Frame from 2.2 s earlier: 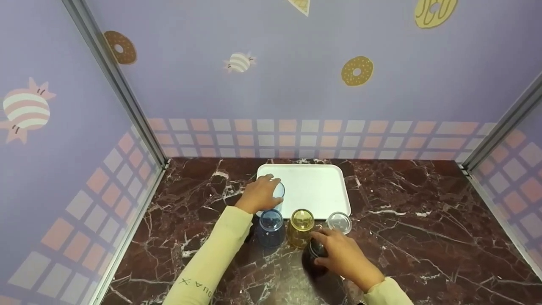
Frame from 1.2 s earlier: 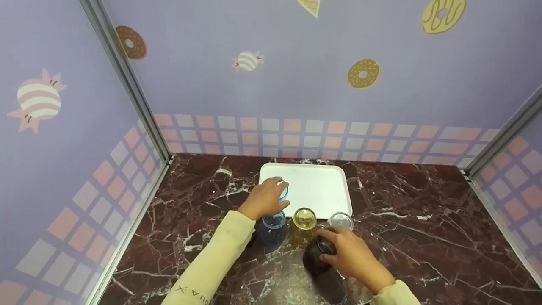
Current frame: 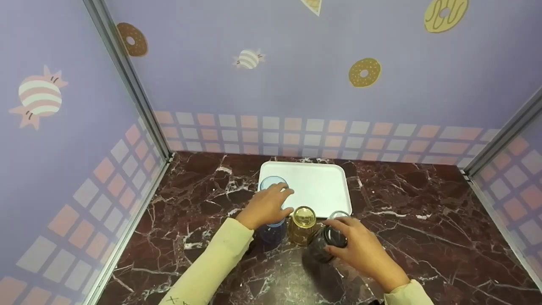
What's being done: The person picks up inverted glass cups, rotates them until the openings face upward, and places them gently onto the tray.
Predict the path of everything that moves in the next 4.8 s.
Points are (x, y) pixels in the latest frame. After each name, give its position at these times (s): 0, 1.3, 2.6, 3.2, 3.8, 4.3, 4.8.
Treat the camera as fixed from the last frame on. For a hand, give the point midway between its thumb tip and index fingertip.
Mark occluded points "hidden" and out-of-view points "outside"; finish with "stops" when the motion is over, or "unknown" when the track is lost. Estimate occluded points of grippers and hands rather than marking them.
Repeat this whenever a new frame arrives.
dark gray glass cup: (327, 243) (326, 238) (320, 230) (319, 230) (321, 232) stops
left hand: (291, 197) (302, 209) (311, 228) stops

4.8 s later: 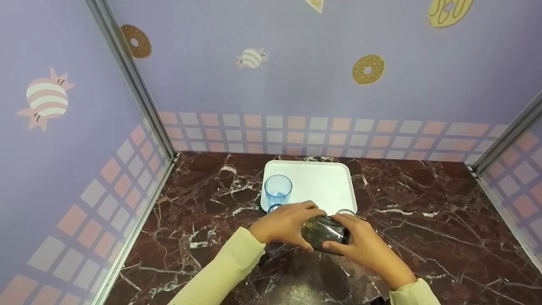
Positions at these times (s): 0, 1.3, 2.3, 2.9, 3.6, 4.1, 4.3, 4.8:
dark gray glass cup: (324, 234) (326, 236) (324, 226) (325, 219) stops
left hand: (317, 230) (321, 229) (315, 214) stops
right hand: (323, 226) (325, 232) (329, 224) (332, 219) stops

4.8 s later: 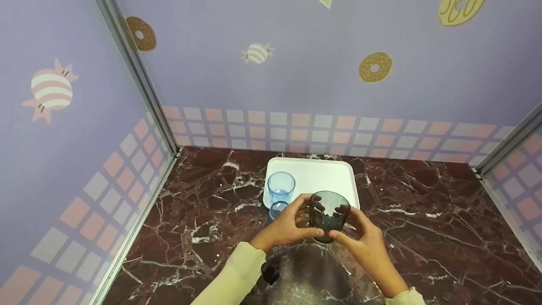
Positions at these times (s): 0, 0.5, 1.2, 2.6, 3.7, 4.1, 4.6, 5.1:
dark gray glass cup: (328, 216) (326, 222) (324, 229) (323, 242) (330, 226) (333, 221) (339, 213) (343, 206)
left hand: (319, 211) (317, 218) (315, 225) (312, 228) (290, 211) (287, 212) stops
right hand: (332, 216) (334, 214) (328, 222) (321, 235) (331, 221) (333, 217) (338, 209) (342, 202)

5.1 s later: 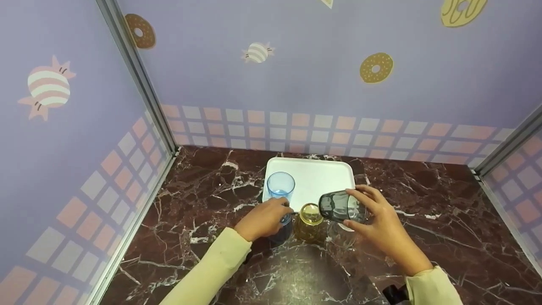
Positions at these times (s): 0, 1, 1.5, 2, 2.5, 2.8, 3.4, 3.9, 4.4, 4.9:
dark gray glass cup: (343, 207) (343, 198) (343, 198) (344, 197) stops
right hand: (343, 203) (341, 196) (341, 195) (342, 194) (341, 193) (341, 192) stops

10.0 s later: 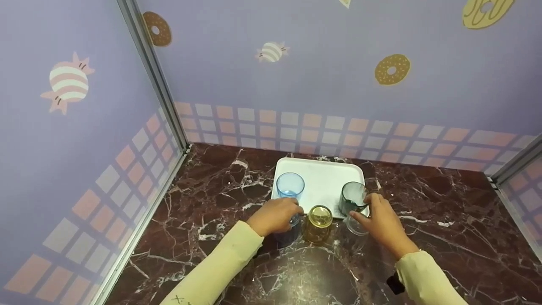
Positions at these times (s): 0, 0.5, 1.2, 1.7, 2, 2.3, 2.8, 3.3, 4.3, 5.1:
clear glass cup: (355, 230) (355, 230) (354, 230) (352, 228) (352, 228) (352, 227) (354, 225) (355, 224) (354, 224) (345, 220)
left hand: (291, 217) (300, 216) (313, 213) (321, 213) (331, 217) (343, 220) (355, 224) (357, 222) (355, 221) (350, 217)
right hand: (355, 205) (350, 215) (350, 216) (353, 212) (353, 213) (352, 214) (351, 214) (350, 213) (358, 217) (358, 227)

